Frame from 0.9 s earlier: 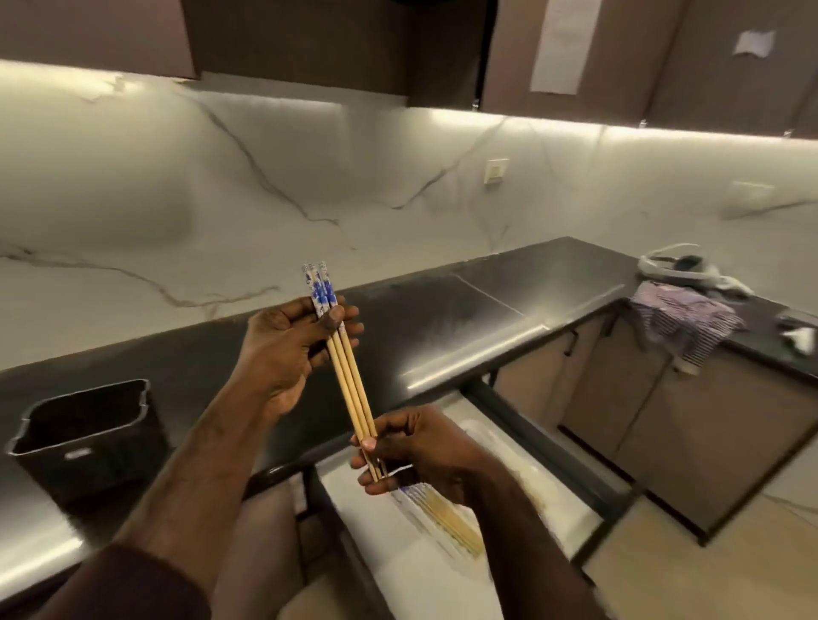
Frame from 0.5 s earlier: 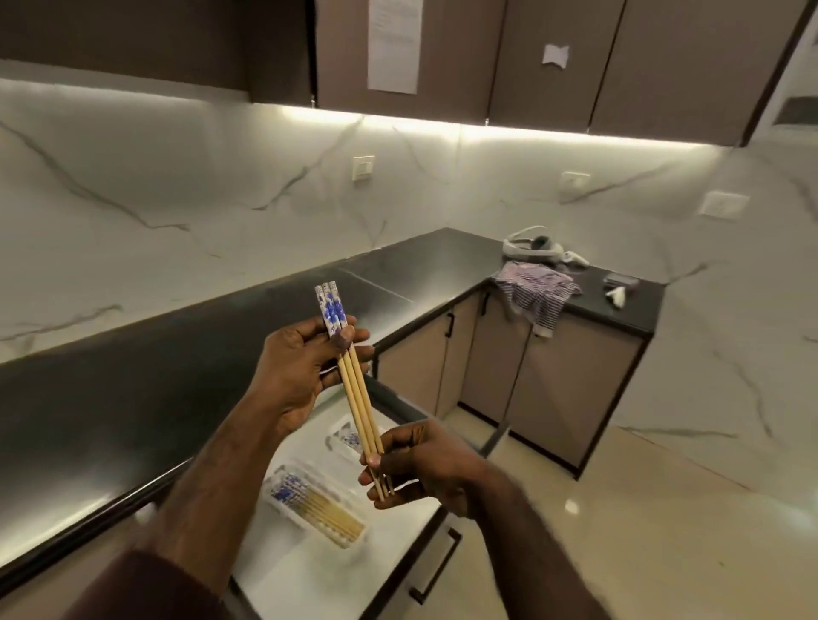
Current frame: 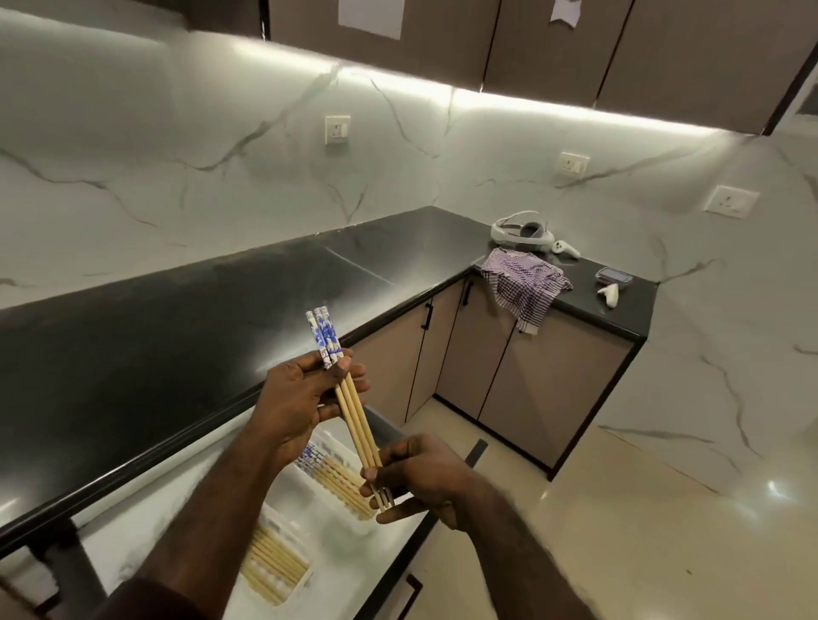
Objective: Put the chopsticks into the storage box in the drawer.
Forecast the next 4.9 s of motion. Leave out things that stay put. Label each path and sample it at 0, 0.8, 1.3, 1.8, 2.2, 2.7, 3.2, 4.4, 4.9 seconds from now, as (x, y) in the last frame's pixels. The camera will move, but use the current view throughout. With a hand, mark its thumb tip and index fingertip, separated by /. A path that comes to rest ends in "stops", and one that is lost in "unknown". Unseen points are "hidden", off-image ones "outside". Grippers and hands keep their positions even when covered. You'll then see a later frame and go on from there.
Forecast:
bunch of wooden chopsticks with blue-patterned tops: (350, 409) (342, 448) (343, 471) (337, 474) (330, 475) (327, 479) (328, 479) (337, 476) (337, 476)
left hand: (345, 361)/(352, 354) (342, 441)/(340, 440) (348, 466)/(336, 461) (337, 471)/(328, 465) (339, 465)/(332, 467) (346, 470)/(339, 471) (345, 470)/(344, 475) (327, 443)/(307, 433) (296, 469)/(268, 456)
right hand: (367, 472)/(363, 470) (364, 475)/(365, 474) (361, 486)/(371, 476) (348, 486)/(360, 478) (343, 493)/(351, 491) (345, 497)/(349, 493) (349, 493)/(350, 501) (354, 456)/(348, 448) (318, 453)/(315, 443)

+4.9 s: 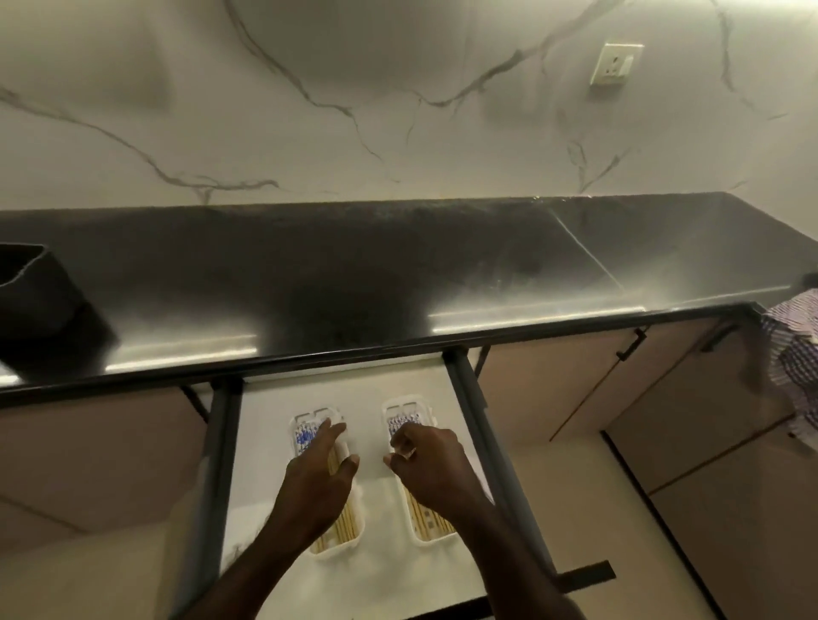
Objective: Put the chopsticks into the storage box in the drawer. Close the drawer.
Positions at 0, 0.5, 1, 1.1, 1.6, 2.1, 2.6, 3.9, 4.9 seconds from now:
brown kitchen drawer with white interior and black handle: (364, 496) (364, 496) (364, 496) (364, 496) (364, 496) (364, 496) (367, 483) (355, 428) (346, 386)
left hand: (352, 456)/(341, 424) (359, 527)/(336, 476) (328, 529)/(297, 470) (322, 545)/(293, 480) outside/(295, 561) outside/(314, 577) (353, 617)/(322, 553) (305, 492)/(288, 436) (314, 422)/(293, 377)
right hand: (384, 452)/(389, 438) (393, 509)/(395, 490) (386, 509)/(386, 483) (382, 524)/(385, 493) outside outside outside/(395, 611) (371, 466)/(379, 458) (361, 387)/(367, 386)

